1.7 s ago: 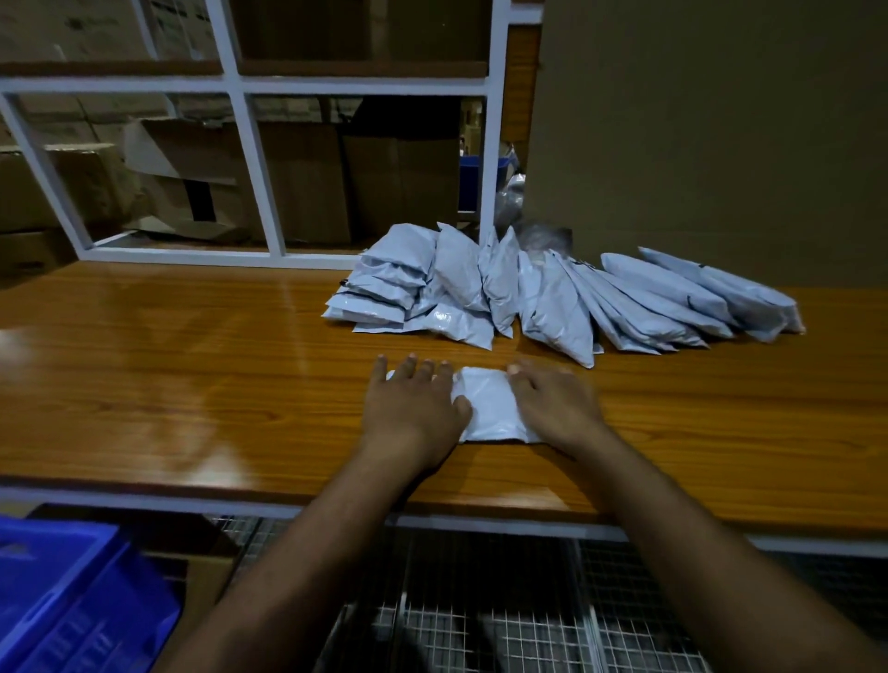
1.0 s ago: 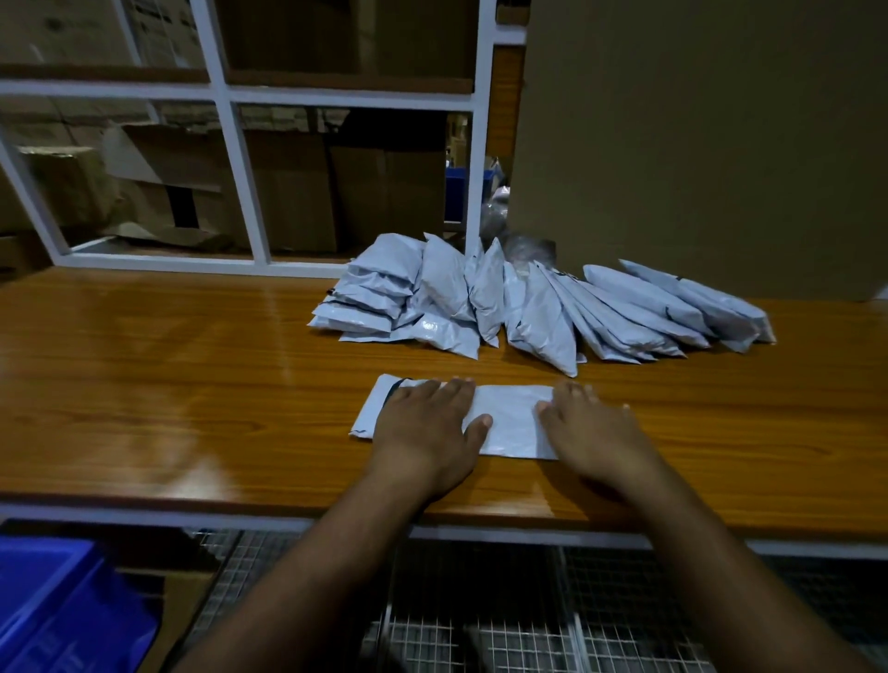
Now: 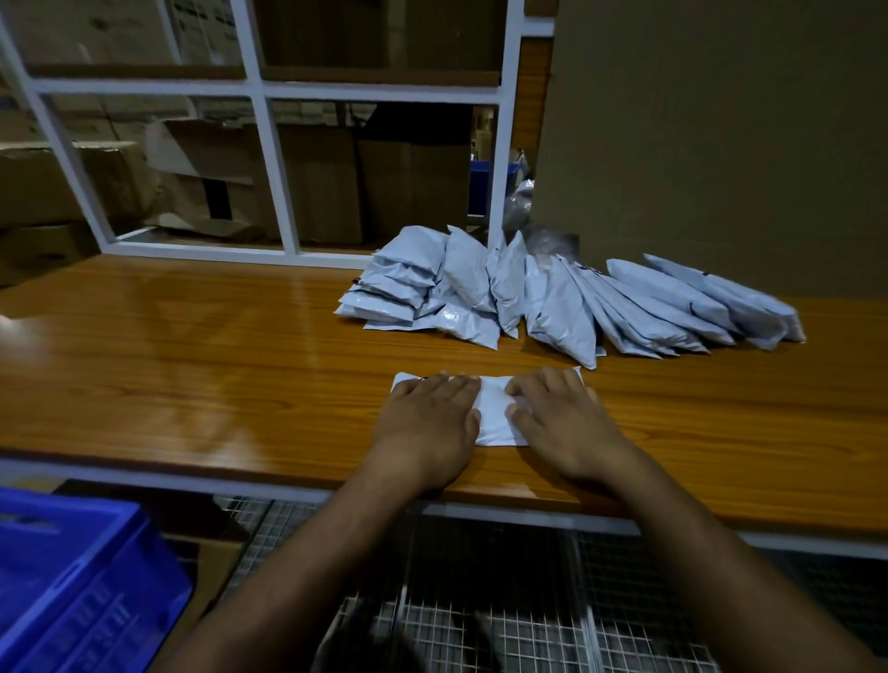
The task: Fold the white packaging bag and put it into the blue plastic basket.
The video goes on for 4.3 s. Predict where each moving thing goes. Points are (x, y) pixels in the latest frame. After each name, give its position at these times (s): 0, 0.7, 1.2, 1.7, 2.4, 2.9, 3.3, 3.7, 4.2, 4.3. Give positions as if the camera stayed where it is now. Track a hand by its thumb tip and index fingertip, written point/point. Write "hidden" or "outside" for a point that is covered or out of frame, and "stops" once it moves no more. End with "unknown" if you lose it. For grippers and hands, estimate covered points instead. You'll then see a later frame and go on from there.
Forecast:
white packaging bag: (493, 409) (495, 411) (495, 410) (494, 413) (487, 418) (503, 415) (497, 418) (495, 414) (475, 417) (475, 416)
left hand: (479, 400)/(479, 365) (490, 393)/(485, 370) (500, 404)/(493, 370) (492, 396)/(487, 366) (446, 369)/(444, 350) (447, 369)/(421, 350) (421, 373)/(394, 342) (391, 363)/(377, 362) (412, 365)/(390, 333) (414, 363)/(390, 331)
right hand: (511, 400)/(512, 398) (527, 402)/(528, 372) (567, 362)/(552, 349) (518, 391)/(528, 360) (492, 374)/(501, 351) (475, 352)/(496, 335) (449, 368)/(461, 332) (446, 361)/(460, 364) (512, 342)/(512, 332) (512, 354)/(516, 343)

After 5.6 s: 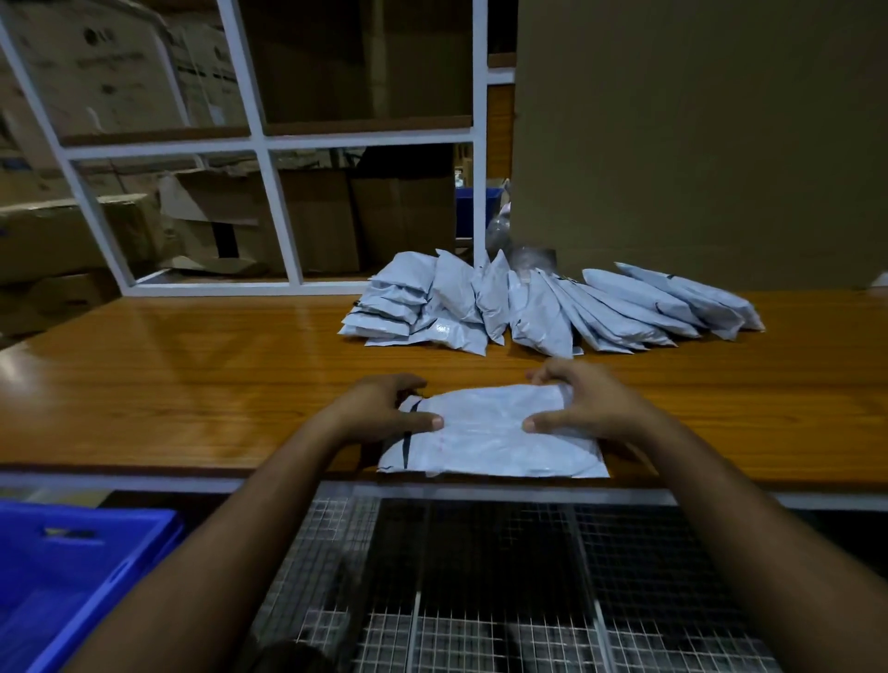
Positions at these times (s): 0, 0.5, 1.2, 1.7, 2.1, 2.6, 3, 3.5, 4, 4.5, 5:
white packaging bag: (493, 433) (499, 428) (491, 423) (492, 428) (499, 430) (494, 426) (497, 423) (488, 426) (491, 428) (327, 512) outside
left hand: (443, 421)/(426, 377) (393, 451)/(442, 419) (430, 383)/(431, 375) (428, 382)/(417, 351) (444, 390)/(438, 356) (491, 396)/(478, 377) (496, 395)/(473, 371) (467, 418)/(441, 381) (484, 424)/(453, 366) (325, 522)/(349, 470) outside
right hand: (520, 427)/(527, 391) (504, 353)/(522, 373) (450, 391)/(468, 363) (471, 403)/(486, 369) (516, 377)/(526, 350) (533, 376)/(536, 356) (520, 376)/(514, 372) (513, 397)/(513, 372) (523, 399)/(533, 374) (388, 441)/(382, 412) (1, 616)/outside

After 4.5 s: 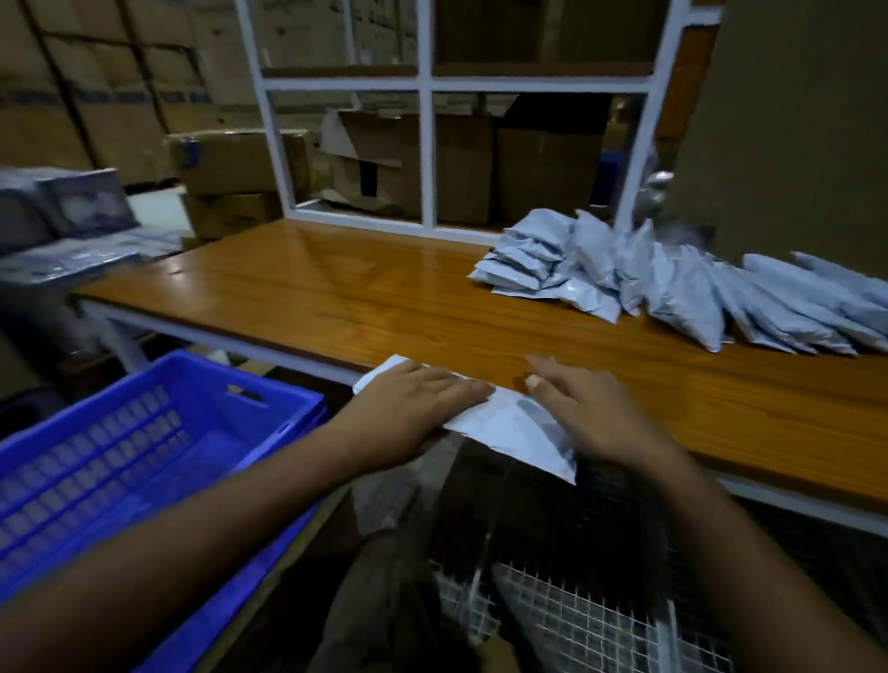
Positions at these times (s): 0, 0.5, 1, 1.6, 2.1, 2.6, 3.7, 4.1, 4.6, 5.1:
white packaging bag: (479, 415) (91, 490) outside (18, 646) (16, 653) (5, 644) hidden hidden hidden hidden
white packaging bag: (690, 298) hidden hidden hidden hidden hidden (693, 286) (693, 284) (604, 347) (615, 359)
left hand: (459, 430)/(483, 393) (70, 475)/(111, 453) outside/(22, 619) (30, 629)/(51, 604) (42, 623)/(27, 611) (143, 491)/(138, 453) (573, 324)/(575, 292) (569, 321)/(561, 292) (525, 283)/(513, 283) (549, 340)/(546, 330)
right hand: (529, 374)/(522, 349) (222, 430)/(217, 414) (143, 504)/(177, 512) (155, 505)/(190, 518) (156, 504)/(192, 517) (210, 450)/(212, 416) (682, 335)/(703, 303) (709, 317)/(704, 307) (712, 377)/(693, 365) (608, 318)/(604, 315)

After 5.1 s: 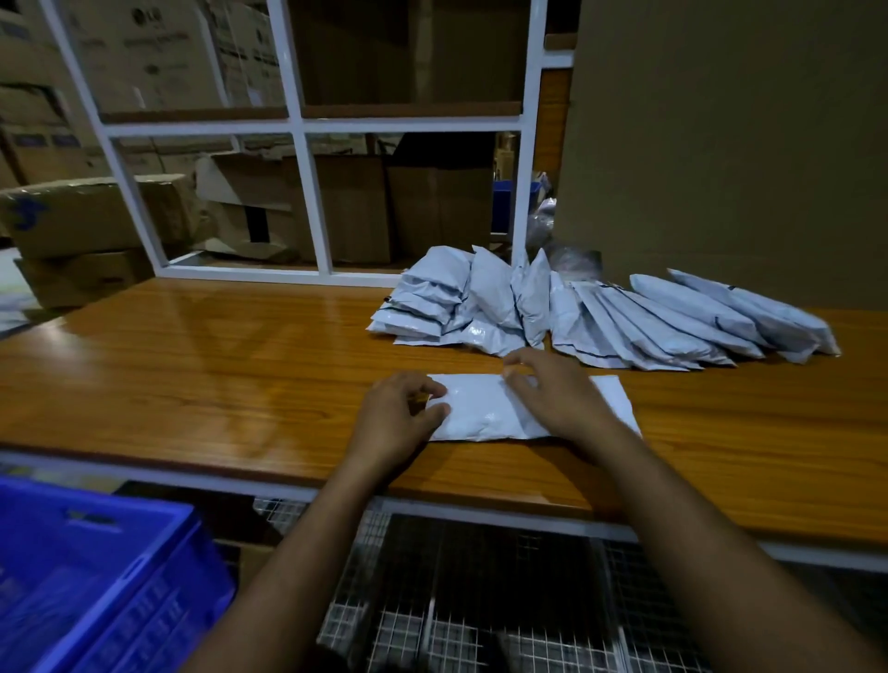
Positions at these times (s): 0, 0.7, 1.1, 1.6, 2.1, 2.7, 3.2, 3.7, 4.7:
left hand: (450, 401)/(446, 389) (463, 373)/(470, 356) (463, 393)/(462, 371) (460, 389)/(455, 364) (482, 398)/(484, 367) (506, 393)/(501, 372) (510, 407)/(503, 381) (549, 414)/(535, 378) (581, 419)/(561, 382)
right hand: (507, 368)/(504, 362) (476, 388)/(485, 361) (498, 382)/(499, 376) (495, 395)/(492, 371) (524, 395)/(516, 381) (535, 402)/(529, 375) (541, 391)/(547, 365) (591, 364)/(576, 359) (614, 363)/(615, 376)

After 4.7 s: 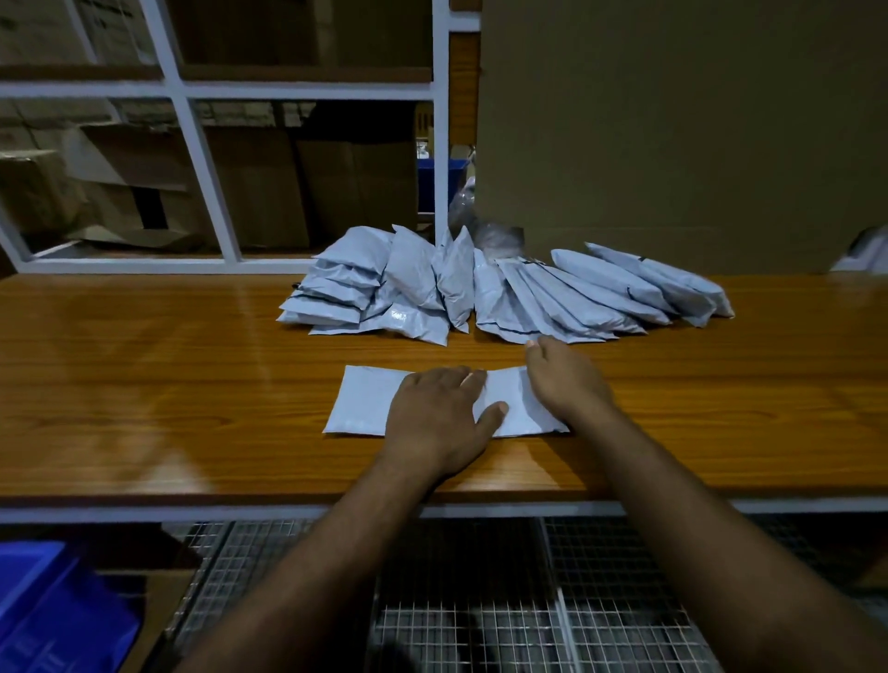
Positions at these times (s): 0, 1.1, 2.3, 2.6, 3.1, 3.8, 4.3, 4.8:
white packaging bag: (454, 401) (461, 401) (457, 406) (454, 405) (457, 402) (454, 404) (445, 402) (444, 382)
left hand: (500, 399)/(482, 362) (520, 377)/(506, 354) (400, 370)/(397, 370) (399, 387)/(399, 361) (361, 379)/(352, 357) (359, 393)/(350, 365) (365, 393)/(333, 394) (335, 409)/(354, 382)
right hand: (532, 339)/(536, 352) (542, 366)/(556, 351) (448, 378)/(461, 347) (443, 381)/(447, 358) (400, 382)/(411, 354) (377, 391)/(377, 361) (507, 377)/(560, 366) (578, 403)/(564, 387)

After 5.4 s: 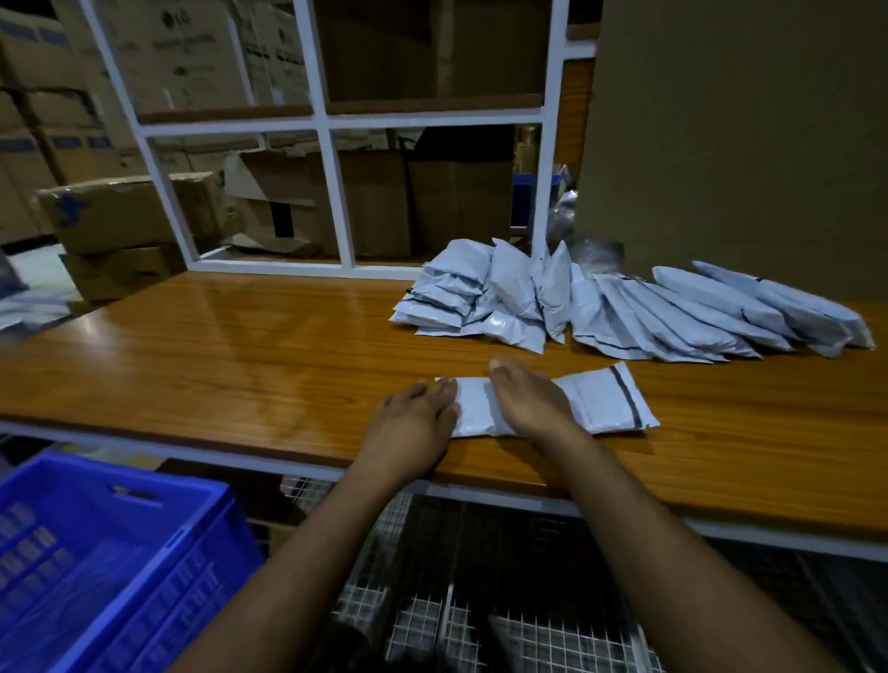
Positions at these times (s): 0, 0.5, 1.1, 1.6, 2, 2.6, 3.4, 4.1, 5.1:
white packaging bag: (540, 402) (546, 404) (539, 408) (541, 410) (531, 408) (533, 408) (547, 410) (424, 474) outside
left hand: (453, 400)/(453, 373) (461, 397)/(459, 372) (503, 389)/(503, 354) (523, 395)/(525, 365) (464, 371)/(470, 338) (467, 388)/(461, 367) (484, 396)/(465, 366) (390, 498)/(419, 441) outside
right hand: (494, 360)/(490, 355) (487, 378)/(489, 363) (528, 389)/(536, 371) (550, 387)/(547, 367) (543, 373)/(553, 347) (514, 386)/(522, 368) (571, 389)/(580, 371) (470, 400)/(473, 413) outside/(26, 640)

